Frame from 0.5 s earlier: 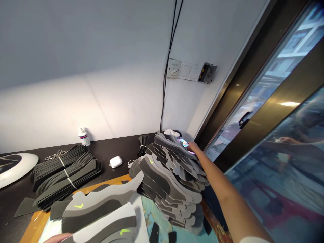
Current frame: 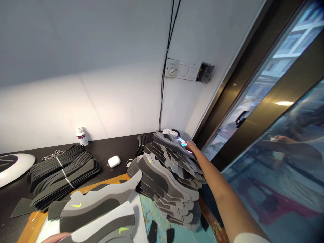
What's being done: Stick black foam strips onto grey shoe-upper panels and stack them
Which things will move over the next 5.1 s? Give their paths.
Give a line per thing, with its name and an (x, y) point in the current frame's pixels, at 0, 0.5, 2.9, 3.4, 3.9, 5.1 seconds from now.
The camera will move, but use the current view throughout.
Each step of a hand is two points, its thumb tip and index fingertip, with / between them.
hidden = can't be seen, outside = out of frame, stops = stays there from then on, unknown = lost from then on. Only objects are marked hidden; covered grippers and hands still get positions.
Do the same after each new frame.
grey shoe-upper panel with green logo: (100, 201) (100, 201) (100, 201) (100, 201) (100, 201) (148, 183)
grey shoe-upper panel with green logo: hidden (90, 230) outside outside outside outside
right hand: (183, 145)/(184, 143) (195, 131)/(198, 128) unknown

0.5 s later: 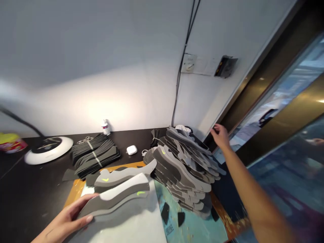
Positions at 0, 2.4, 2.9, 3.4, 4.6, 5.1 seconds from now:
grey shoe-upper panel with green logo: (123, 176) (123, 176) (123, 176) (123, 176) (163, 168) (167, 179)
grey shoe-upper panel with green logo: (116, 198) (127, 220) (127, 220) (131, 231) (128, 238) (128, 238)
curved black foam strip: hidden hidden hidden hidden (105, 182) (112, 179)
left hand: (94, 211)/(97, 196) (81, 225)/(78, 222) (82, 226)/(78, 224) (86, 232)/(80, 219) (77, 199)/(83, 195) (102, 182)/(105, 179)

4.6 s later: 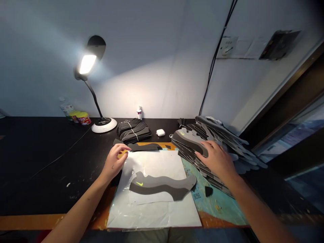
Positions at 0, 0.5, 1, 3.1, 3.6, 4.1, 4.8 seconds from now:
grey shoe-upper panel with green logo: (192, 144) (200, 147) stops
grey shoe-upper panel with green logo: (163, 186) (163, 186) (157, 184) (162, 180) (162, 180) (162, 180) (154, 165)
curved black foam strip: (144, 146) (148, 148) (147, 147) (147, 148) (147, 148) (150, 151) (156, 160)
left hand: (128, 152)/(130, 152) (140, 149)/(141, 148) (137, 149)/(140, 148) (138, 150)/(143, 148) (138, 150)/(143, 148) (141, 153)/(146, 151) (145, 157)/(149, 156)
right hand: (198, 151)/(201, 144) (173, 154)/(172, 155) (165, 201)/(152, 174) unknown

